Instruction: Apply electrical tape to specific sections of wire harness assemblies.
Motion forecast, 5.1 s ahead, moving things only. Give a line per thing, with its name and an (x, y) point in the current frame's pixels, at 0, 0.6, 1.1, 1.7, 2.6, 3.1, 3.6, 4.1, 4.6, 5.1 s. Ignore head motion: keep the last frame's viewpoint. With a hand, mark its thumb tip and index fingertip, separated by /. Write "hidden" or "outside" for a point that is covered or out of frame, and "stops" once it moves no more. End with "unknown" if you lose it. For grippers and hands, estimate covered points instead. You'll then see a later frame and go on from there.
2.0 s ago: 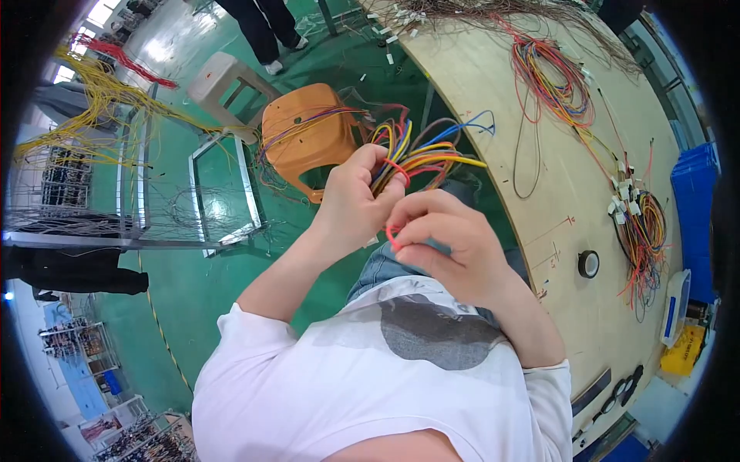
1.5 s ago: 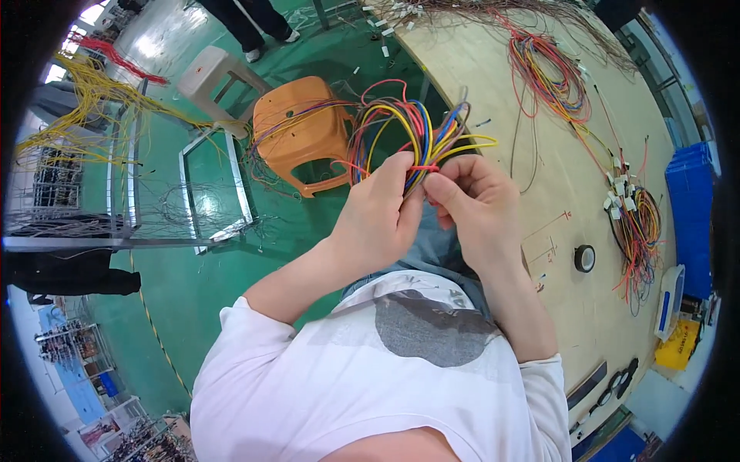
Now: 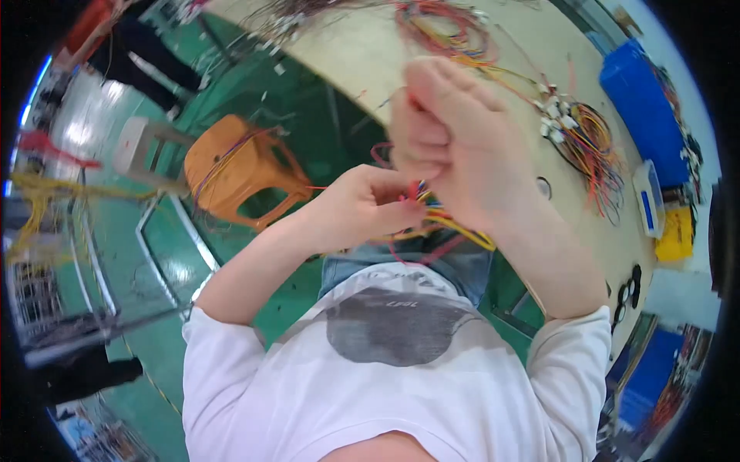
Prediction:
coiled multicolored wire harness: (425, 214) (435, 252) (622, 36) hidden hidden hidden hidden hidden hidden hidden
multicolored wire harness with white connectors: (228, 156) (228, 156) (228, 156) (228, 156) (202, 155) (317, 192) (389, 211) (394, 225) (377, 220) (395, 246)
left hand: (424, 207)/(426, 215) (401, 251)/(393, 262) (616, 79)/(617, 69) (344, 212)/(343, 199) (200, 152)/(197, 141) (305, 201)/(298, 223) (370, 233)/(364, 260) (385, 253)/(395, 265) (369, 238)/(371, 236) (377, 225)/(380, 234)
right hand: (421, 66)/(428, 106) (532, 178)/(528, 191) (574, 313)/(593, 322) (584, 305)/(610, 295) (577, 327)/(593, 341) (580, 300)/(600, 301) (595, 292)/(614, 285) (448, 192)/(451, 171) (433, 215)/(433, 185) (466, 229)/(471, 204)

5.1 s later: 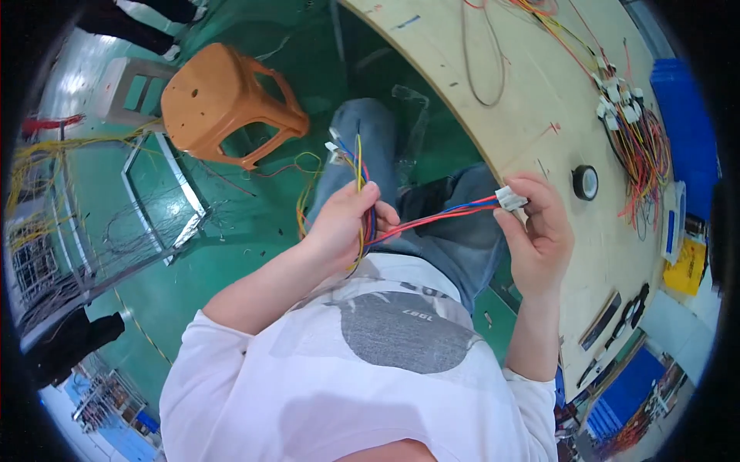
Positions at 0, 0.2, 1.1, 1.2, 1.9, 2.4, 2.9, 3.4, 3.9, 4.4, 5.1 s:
multicolored wire harness with white connectors: (399, 228) (452, 211) (548, 201) (527, 196) (600, 209) (628, 151) (627, 158) (632, 154) (632, 172) (624, 180) (648, 201)
black electrical tape roll: (585, 181) (585, 181) (575, 168) (552, 164) (550, 225) (550, 243) (550, 245) (551, 245) (563, 237) (568, 201) (551, 198)
left hand: (378, 184)/(381, 197) (410, 177)/(410, 183) (500, 180)/(491, 158) (491, 161)/(488, 150) (502, 191)/(502, 191) (518, 206)/(518, 198) (519, 200)/(521, 194) (530, 200)/(528, 192) (547, 210)/(537, 207) (548, 209)/(534, 206) (523, 242)/(541, 211)
right hand: (499, 218)/(515, 187) (539, 207)/(550, 185) (549, 173)/(551, 179) (519, 181)/(522, 181) (528, 239)/(528, 220) (533, 226)/(525, 241) (534, 224)/(525, 238) (539, 224)/(531, 236) (557, 237)/(551, 226) (565, 220)/(558, 217) (557, 218)/(548, 222)

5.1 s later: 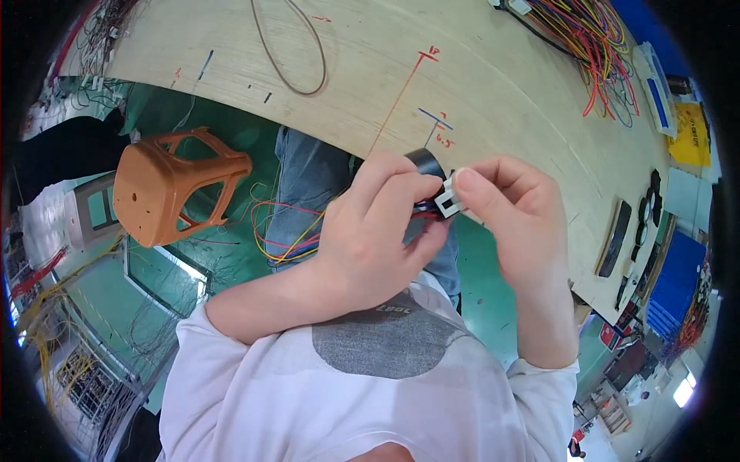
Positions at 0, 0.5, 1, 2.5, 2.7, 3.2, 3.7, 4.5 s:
multicolored wire harness with white connectors: (430, 208) (468, 231) hidden (418, 190) (450, 207) (439, 239) (482, 202) (438, 202)
black electrical tape roll: (423, 167) (445, 180) (463, 164) (433, 208) (446, 171) (445, 167) (417, 147) (447, 156)
left hand: (435, 222)/(430, 183) (455, 240)/(464, 163) (502, 239)/(469, 184) (449, 276)/(453, 245) (433, 237)/(444, 245) (471, 186)/(480, 193) (446, 197)/(443, 144) (466, 209)/(427, 169)
right hand: (457, 181)/(453, 186) (479, 243)/(484, 217) (473, 250)/(473, 231) (479, 183)/(473, 176) (483, 210)/(482, 193) (494, 238)/(498, 213) (495, 198)/(481, 191) (490, 211)/(507, 187)

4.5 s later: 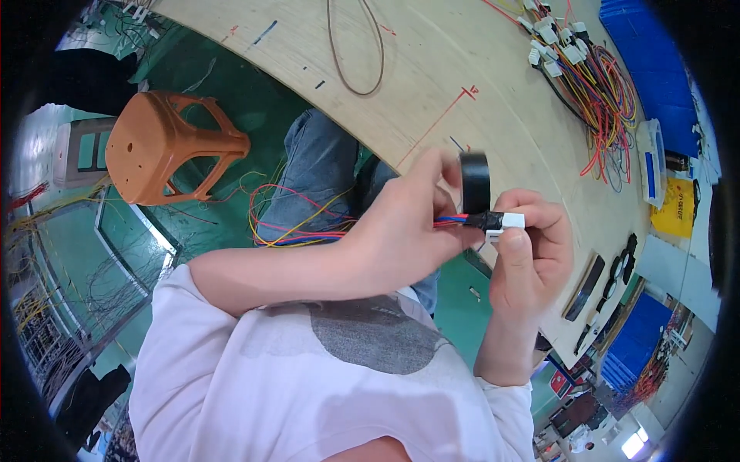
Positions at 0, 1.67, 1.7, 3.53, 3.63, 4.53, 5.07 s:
multicolored wire harness with white connectors: (460, 219) hidden hidden (495, 241) (519, 248) (218, 260) (222, 268)
black electrical tape roll: (474, 182) hidden hidden (449, 175) (463, 178) (444, 197) hidden
left hand: (480, 231)/(455, 189) (381, 219)/(374, 166) (360, 208)/(346, 142) (484, 219)/(481, 180) (484, 220)/(482, 188) (465, 242)/(471, 224) (506, 296)/(487, 195)
right hand: (505, 235)/(522, 218) (418, 231)/(418, 211) (396, 225)/(397, 216) (535, 244)/(534, 249) (565, 235)/(546, 258) (518, 198)/(499, 172) (573, 242)/(566, 217)

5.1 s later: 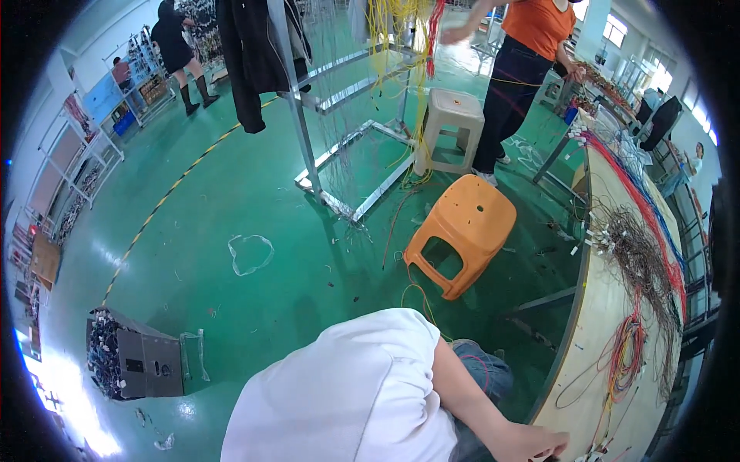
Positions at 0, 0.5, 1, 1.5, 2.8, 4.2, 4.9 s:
multicolored wire harness with white connectors: (445, 335) (447, 328) (440, 321) (443, 323) outside outside outside
black electrical tape roll: hidden hidden hidden (564, 455) (554, 437) (558, 428) (548, 434)
left hand: outside/(557, 459) outside outside outside (551, 442)/(555, 439) (549, 447)/(551, 443) (572, 400)/(545, 449)

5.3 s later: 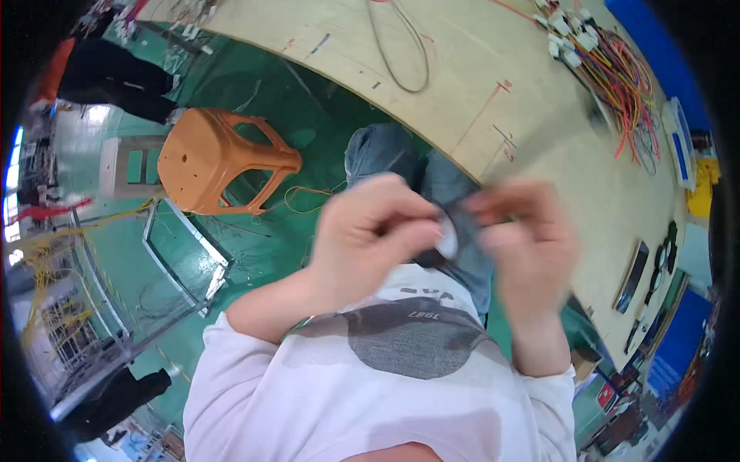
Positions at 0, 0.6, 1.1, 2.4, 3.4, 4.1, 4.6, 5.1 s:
multicolored wire harness with white connectors: (486, 191) (372, 222) (348, 211) (334, 239) (350, 246) (375, 233) (372, 221) (370, 207)
black electrical tape roll: (437, 239) (429, 221) (427, 214) (391, 229) (404, 225) (411, 211) (390, 249) (390, 230)
left hand: (434, 236)/(430, 225) (253, 253)/(252, 247) (302, 182)/(298, 171) (292, 204)/(326, 182) (331, 269)/(343, 240) (360, 230)/(361, 226) (367, 227)/(367, 225) (365, 226)/(354, 228)
right hand: (469, 237)/(487, 200) (427, 294)/(430, 291) (430, 204)/(428, 206) (373, 246)/(374, 222) (387, 248)/(388, 223) (398, 218)/(397, 199) (394, 217)/(379, 212) (403, 212)/(405, 172)

